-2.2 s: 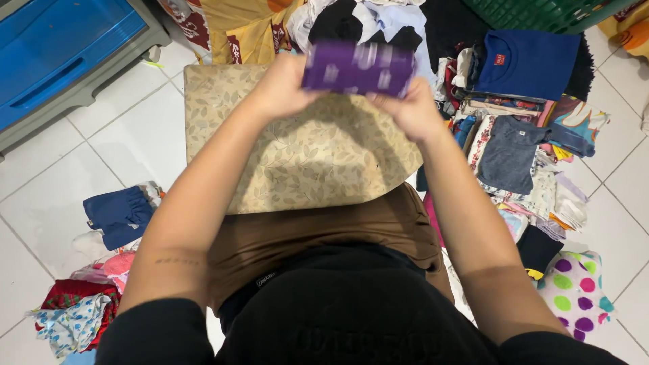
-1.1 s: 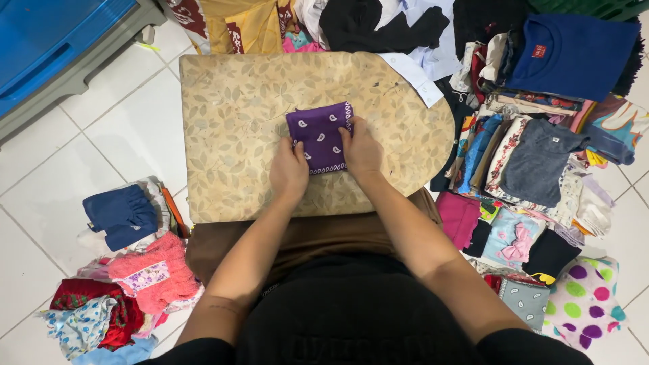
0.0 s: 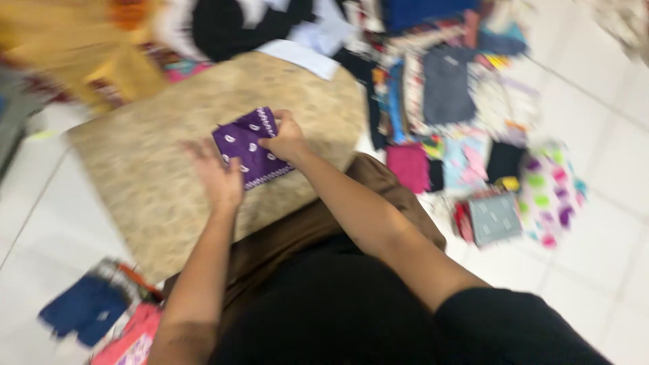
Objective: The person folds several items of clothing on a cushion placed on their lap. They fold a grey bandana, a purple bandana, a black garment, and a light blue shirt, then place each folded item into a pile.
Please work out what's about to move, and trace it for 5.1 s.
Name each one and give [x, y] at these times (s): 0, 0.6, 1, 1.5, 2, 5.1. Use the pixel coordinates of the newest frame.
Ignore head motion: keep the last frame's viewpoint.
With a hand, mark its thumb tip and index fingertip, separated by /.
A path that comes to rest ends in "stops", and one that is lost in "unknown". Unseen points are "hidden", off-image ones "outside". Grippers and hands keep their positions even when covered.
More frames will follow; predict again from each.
purple paisley bandana: [251, 148] [494, 202] [471, 210] [491, 203] stops
left hand: [240, 158]/[205, 135] [300, 169]/[287, 142] [300, 171]/[285, 144] [289, 164]/[269, 134] [278, 149]/[253, 121] unknown
right hand: [261, 142]/[276, 115] [506, 209]/[514, 195] [494, 227]/[508, 234] [363, 114]/[365, 106] [233, 53]/[237, 39] unknown

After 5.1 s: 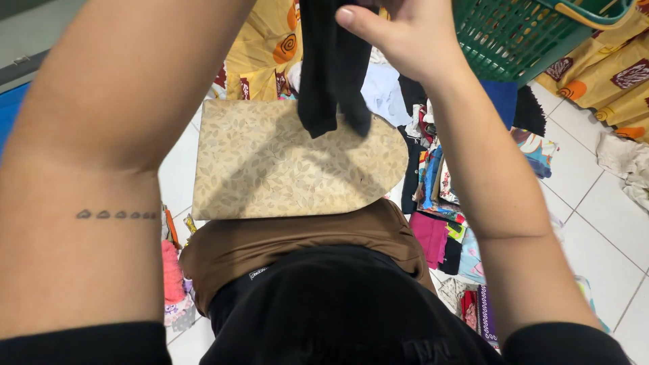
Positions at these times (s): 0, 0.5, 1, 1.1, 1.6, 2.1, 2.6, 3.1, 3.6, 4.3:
black garment: hidden hidden [275, 84] [267, 101] [309, 175] [313, 179] [285, 174] [278, 171] [281, 171] [291, 167]

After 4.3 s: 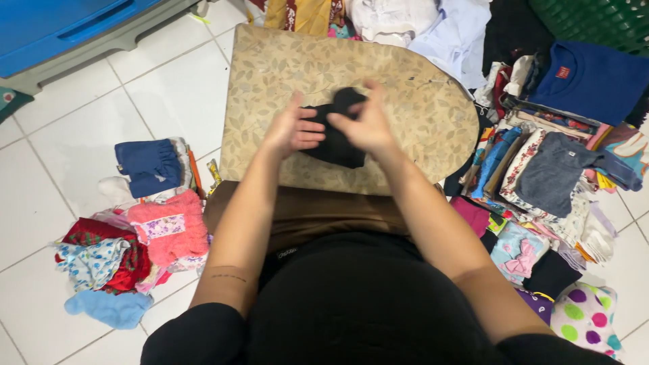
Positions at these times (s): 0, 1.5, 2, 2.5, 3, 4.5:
black garment: [333, 132] [336, 129] [393, 115] [397, 122] [434, 150] [608, 161]
left hand: [304, 101]/[317, 112] [322, 121]/[305, 111] [366, 145]/[379, 134] [345, 158]/[364, 130] [376, 159]/[370, 137] [516, 186]/[541, 142]
right hand: [338, 117]/[368, 82] [366, 114]/[365, 101] [435, 119]/[433, 119] [396, 130]/[397, 125] [412, 161]/[408, 142] [564, 178]/[613, 170]

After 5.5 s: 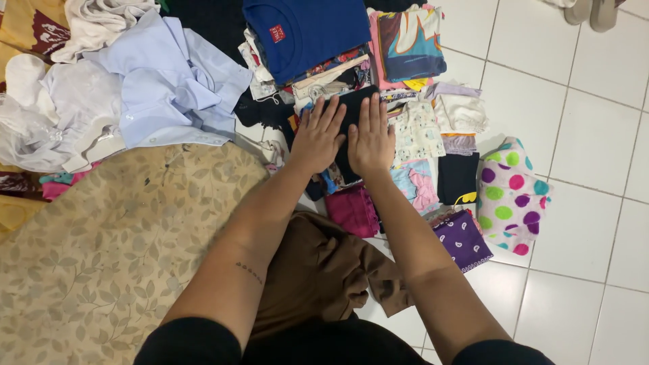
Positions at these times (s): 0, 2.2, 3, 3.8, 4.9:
black garment: [347, 127] [378, 109] stops
light blue button shirt: [177, 86] [137, 97] [195, 218] [190, 224] [178, 234]
left hand: [343, 138]/[342, 107] outside [163, 325]/[149, 281] [45, 306]/[35, 301] [122, 294]/[105, 296]
right hand: [352, 126]/[367, 98] outside [288, 225]/[271, 206] [157, 137]/[133, 122] [262, 199]/[274, 191]

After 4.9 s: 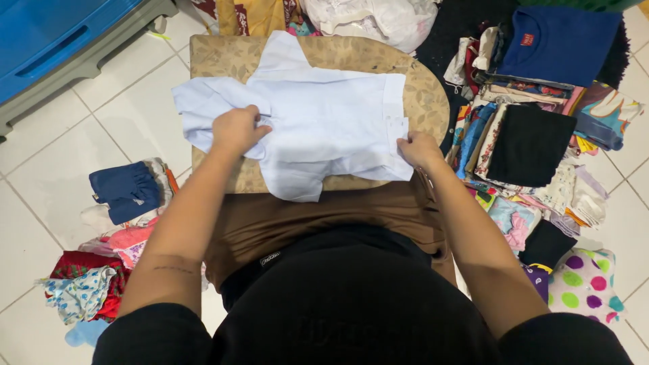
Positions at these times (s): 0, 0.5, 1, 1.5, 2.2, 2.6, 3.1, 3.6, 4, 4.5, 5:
light blue button shirt: [314, 124] [307, 126] [304, 119] [301, 121] [294, 116] [294, 116] [299, 115] [300, 115] [300, 116] [300, 115] [302, 122]
left hand: [268, 130]/[254, 123] [275, 131]/[281, 128] [264, 122]/[265, 117] [275, 124]/[274, 121] [272, 117]/[274, 115] [273, 120]/[272, 120] [283, 129]/[278, 126] [280, 130]/[281, 123] [280, 127]/[282, 124] [281, 127]/[280, 126] [273, 129]/[277, 120]
right hand: [399, 142]/[407, 145] [332, 128]/[328, 116] [289, 145]/[281, 136] [284, 132]/[288, 130] [276, 117]/[277, 117] [278, 121]/[279, 119] [283, 122]/[286, 122] [287, 122]/[288, 124] [285, 121]/[287, 123] [281, 129]/[287, 125] [325, 138]/[327, 132]

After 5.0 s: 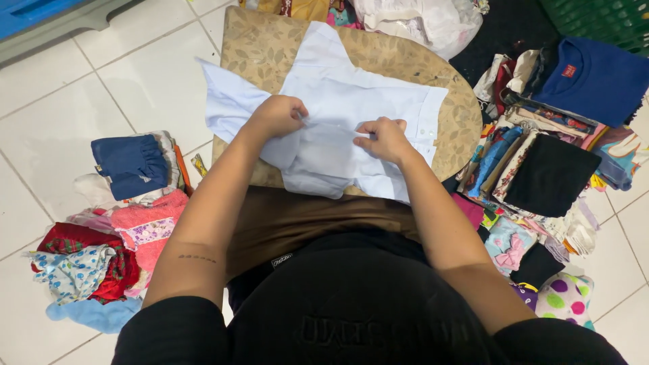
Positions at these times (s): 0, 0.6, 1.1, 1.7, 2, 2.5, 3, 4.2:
left hand: [301, 124]/[305, 114] [337, 142]/[337, 139] [338, 134]/[337, 132] [339, 131]/[336, 128] [334, 127]/[334, 125] [339, 138]/[334, 113] [338, 140]/[337, 117] [375, 144]/[376, 139]
right hand: [355, 143]/[357, 137] [348, 131]/[347, 130] [343, 129]/[343, 132] [339, 131]/[342, 132] [342, 127]/[342, 129] [343, 126]/[343, 132] [345, 128]/[347, 119] [380, 139]/[378, 142]

